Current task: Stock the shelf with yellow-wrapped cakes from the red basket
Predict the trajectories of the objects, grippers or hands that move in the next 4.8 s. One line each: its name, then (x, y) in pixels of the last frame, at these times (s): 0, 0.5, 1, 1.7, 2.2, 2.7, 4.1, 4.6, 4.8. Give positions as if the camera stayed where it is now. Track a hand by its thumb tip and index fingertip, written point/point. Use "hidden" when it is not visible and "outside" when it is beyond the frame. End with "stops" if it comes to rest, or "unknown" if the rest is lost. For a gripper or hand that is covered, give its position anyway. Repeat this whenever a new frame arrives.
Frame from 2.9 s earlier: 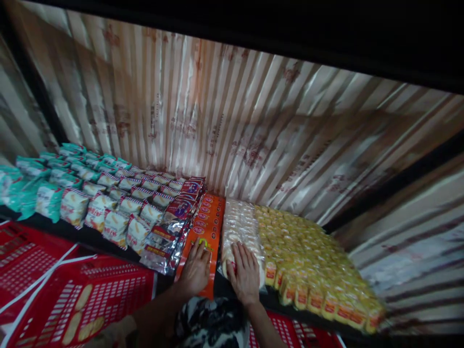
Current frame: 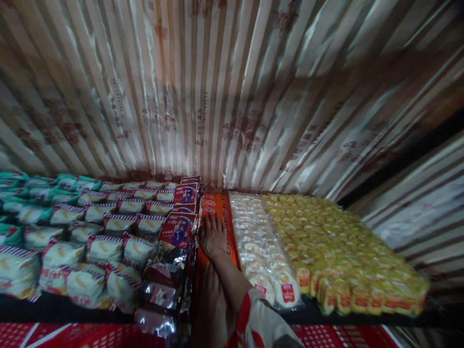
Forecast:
orange snack packet: (215, 258) (215, 260) (215, 260) (216, 261) (216, 260) hidden (226, 248) stops
right hand: (203, 228)/(206, 217) (202, 229)/(205, 217) (201, 229)/(205, 217) (207, 228)/(205, 218) (213, 236)/(211, 222) unknown

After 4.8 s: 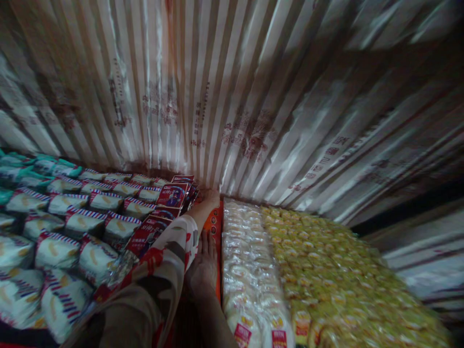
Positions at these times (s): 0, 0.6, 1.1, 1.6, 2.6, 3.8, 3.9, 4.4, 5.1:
orange snack packet: (210, 266) (196, 279) (192, 288) (193, 288) (193, 284) (197, 276) (197, 275) (197, 277) (194, 285)
right hand: (196, 251)/(198, 233) (194, 248)/(198, 232) (195, 244)/(197, 231) (201, 294)/(193, 278) (195, 335)/(190, 304) (194, 340)/(191, 301) (194, 338)/(188, 303) (192, 338)/(187, 305) (199, 329)/(193, 302)

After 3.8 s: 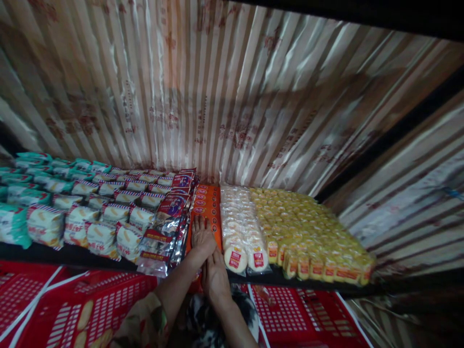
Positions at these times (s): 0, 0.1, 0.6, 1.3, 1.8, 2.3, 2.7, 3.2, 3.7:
left hand: (211, 232)/(208, 219) (211, 233)/(208, 220) (210, 231)/(208, 219) (202, 276)/(208, 259) (202, 282)/(209, 269) outside outside outside outside
right hand: (208, 263)/(203, 244) (208, 262)/(202, 244) (207, 261)/(201, 244) (210, 257)/(205, 245) (236, 290)/(228, 274) (265, 340)/(260, 320) outside outside outside

